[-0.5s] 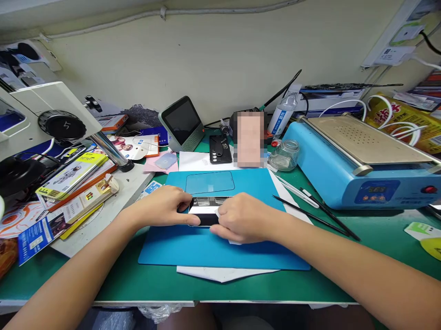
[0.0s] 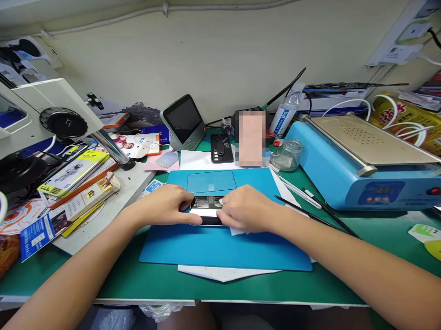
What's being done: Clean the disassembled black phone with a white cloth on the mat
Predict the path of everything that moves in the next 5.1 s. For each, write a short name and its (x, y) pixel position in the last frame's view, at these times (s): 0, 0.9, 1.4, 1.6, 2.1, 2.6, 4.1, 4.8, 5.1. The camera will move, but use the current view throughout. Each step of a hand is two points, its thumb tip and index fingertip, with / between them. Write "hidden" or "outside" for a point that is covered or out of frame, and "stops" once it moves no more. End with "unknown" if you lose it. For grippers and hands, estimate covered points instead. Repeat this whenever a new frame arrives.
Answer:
white cloth: (236, 226) (235, 224) (234, 222) (233, 231) (232, 233) (234, 211) (206, 208) (200, 211) (207, 206)
right hand: (218, 215)/(234, 220) (215, 221)/(232, 226) (214, 217)/(231, 223) (214, 218)/(231, 222) (215, 211)/(230, 216) (215, 205)/(228, 210) (207, 240)/(207, 222) (207, 249)/(196, 219) (206, 242)/(206, 219)

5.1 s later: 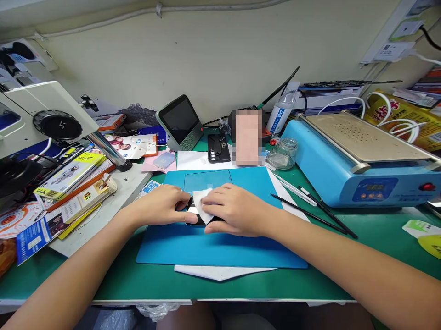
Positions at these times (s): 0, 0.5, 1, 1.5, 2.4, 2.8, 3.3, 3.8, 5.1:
white cloth: (204, 205) (199, 223) (194, 224) (210, 207) (215, 213) (216, 208) (196, 221) (212, 212) (202, 225)
right hand: (202, 241)/(203, 219) (204, 250)/(196, 214) (200, 258)/(191, 211) (205, 238)/(202, 207) (211, 227)/(218, 217) (209, 228)/(214, 216) (206, 243)/(202, 219) (206, 239)/(207, 218) (204, 246)/(201, 223)

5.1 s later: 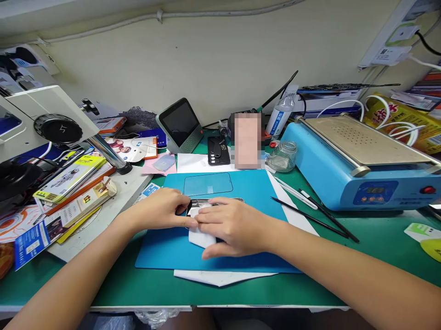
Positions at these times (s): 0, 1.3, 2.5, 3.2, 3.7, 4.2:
white cloth: (201, 228) (198, 226) (205, 216) (218, 212) (221, 220) hidden
left hand: (196, 222)/(176, 215) (196, 223)/(176, 215) (197, 227)/(177, 216) (198, 228)/(177, 216) (199, 209)/(179, 211) (193, 193)/(195, 177)
right hand: (203, 250)/(200, 226) (201, 253)/(198, 224) (206, 245)/(202, 218) (222, 242)/(212, 216) (235, 253)/(218, 224) unknown

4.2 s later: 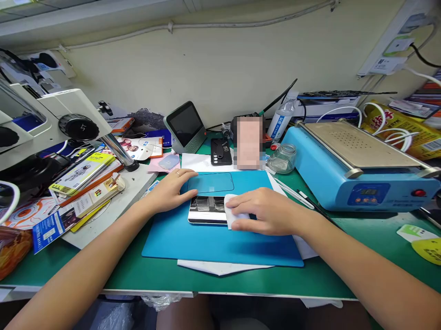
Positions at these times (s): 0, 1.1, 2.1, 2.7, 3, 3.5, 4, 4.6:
white cloth: hidden (229, 208) (255, 215) stops
clear glass screen protector: (210, 182) (210, 184) (217, 185) (215, 186) (211, 183) (217, 203) (217, 216) (219, 213)
left hand: (197, 190)/(199, 176) (202, 193)/(204, 176) (212, 192)/(210, 175) (208, 184)/(209, 173) (193, 183)/(198, 173) (204, 210)/(215, 197) (207, 233)/(218, 203) (207, 225)/(218, 203)

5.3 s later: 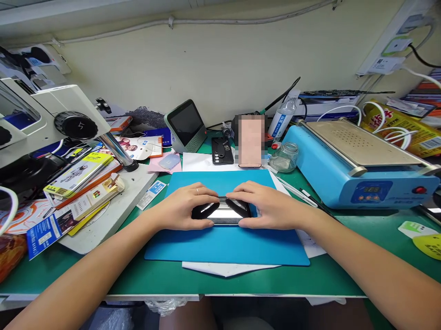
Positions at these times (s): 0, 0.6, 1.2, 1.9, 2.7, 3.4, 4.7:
left hand: (212, 224)/(222, 204) (212, 224)/(224, 199) (213, 224)/(225, 199) (213, 224)/(223, 200) (214, 224)/(223, 203) (214, 224)/(224, 203) (201, 224)/(205, 199)
right hand: (240, 224)/(225, 197) (242, 222)/(228, 197) (245, 227)/(229, 197) (243, 224)/(230, 197) (243, 225)/(230, 197) (243, 224)/(231, 198) (252, 227)/(235, 195)

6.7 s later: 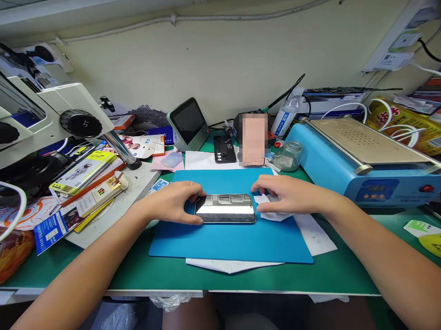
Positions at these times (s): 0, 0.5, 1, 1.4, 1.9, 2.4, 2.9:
white cloth: (272, 208) (272, 208) (272, 208) (276, 208) (244, 208) (237, 207) (235, 206)
right hand: (256, 210)/(251, 194) (252, 225)/(238, 195) (254, 216)/(249, 191) (267, 214)/(267, 207) (245, 212)/(236, 206) (241, 224)/(232, 216) (237, 221)/(230, 216)

